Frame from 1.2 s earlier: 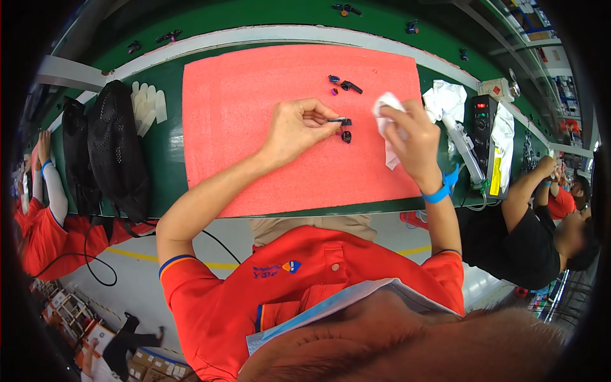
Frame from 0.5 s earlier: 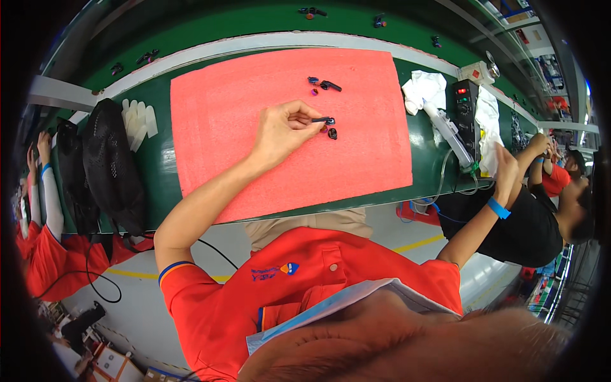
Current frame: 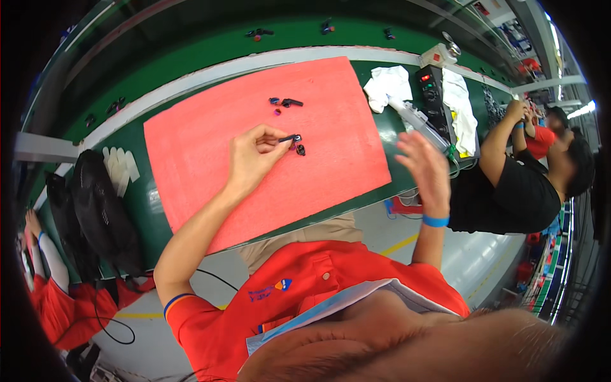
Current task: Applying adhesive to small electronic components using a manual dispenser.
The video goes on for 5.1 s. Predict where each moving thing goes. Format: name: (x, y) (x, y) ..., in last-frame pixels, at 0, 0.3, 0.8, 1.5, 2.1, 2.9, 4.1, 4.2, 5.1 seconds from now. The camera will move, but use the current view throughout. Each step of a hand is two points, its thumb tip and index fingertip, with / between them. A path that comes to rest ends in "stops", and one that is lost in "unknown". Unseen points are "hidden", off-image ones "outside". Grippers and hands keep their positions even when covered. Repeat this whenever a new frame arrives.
adhesive syringe with blue tip: (425, 129) (425, 129) (447, 112) (438, 97) (426, 96) (387, 114) (359, 151) (360, 151) (366, 148)
black earbud assembly: (296, 141) (298, 143) (297, 135) (188, 51) stops
black earbud assembly: (258, 34) (258, 34) (258, 34) (258, 34) (261, 36) (287, 113) (287, 120) stops
left hand: (286, 143)/(284, 137) (288, 141)/(285, 136) (285, 129)/(283, 122) (183, 47)/(182, 40) (245, 35)/(245, 31) (274, 125)/(271, 123) (278, 131)/(277, 130) unknown
right hand: (429, 144)/(416, 134) (426, 128)/(416, 118) (472, 118)/(458, 101) (457, 99)/(438, 73) (432, 87)/(420, 74) (389, 100)/(373, 82) (321, 140)/(331, 117) (321, 140)/(331, 118) (326, 141)/(336, 115)

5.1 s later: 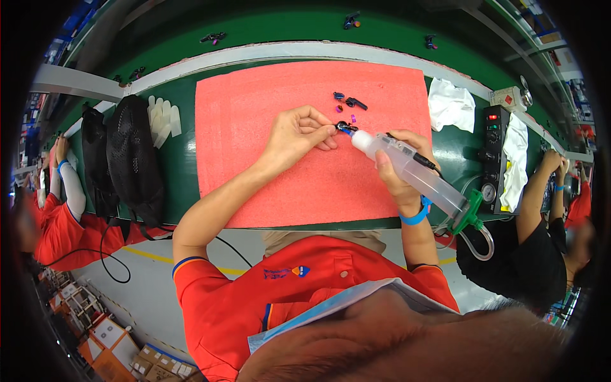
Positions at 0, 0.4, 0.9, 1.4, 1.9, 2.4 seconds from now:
adhesive syringe with blue tip: (413, 174) (429, 173) (408, 183) (402, 181) (402, 180) (423, 181)
black earbud assembly: (346, 126) (341, 138) (335, 132) (336, 133) (336, 131) (321, 71)
left hand: (330, 129)/(329, 127) (332, 132)/(338, 128) (328, 126)/(332, 121) (328, 128)/(332, 122) (329, 127)/(331, 121) (312, 69)/(313, 65)
right hand: (377, 154)/(394, 131) (410, 166)/(429, 132) (373, 163)/(393, 140) (368, 160)/(387, 137) (369, 159)/(386, 137) (398, 163)/(427, 144)

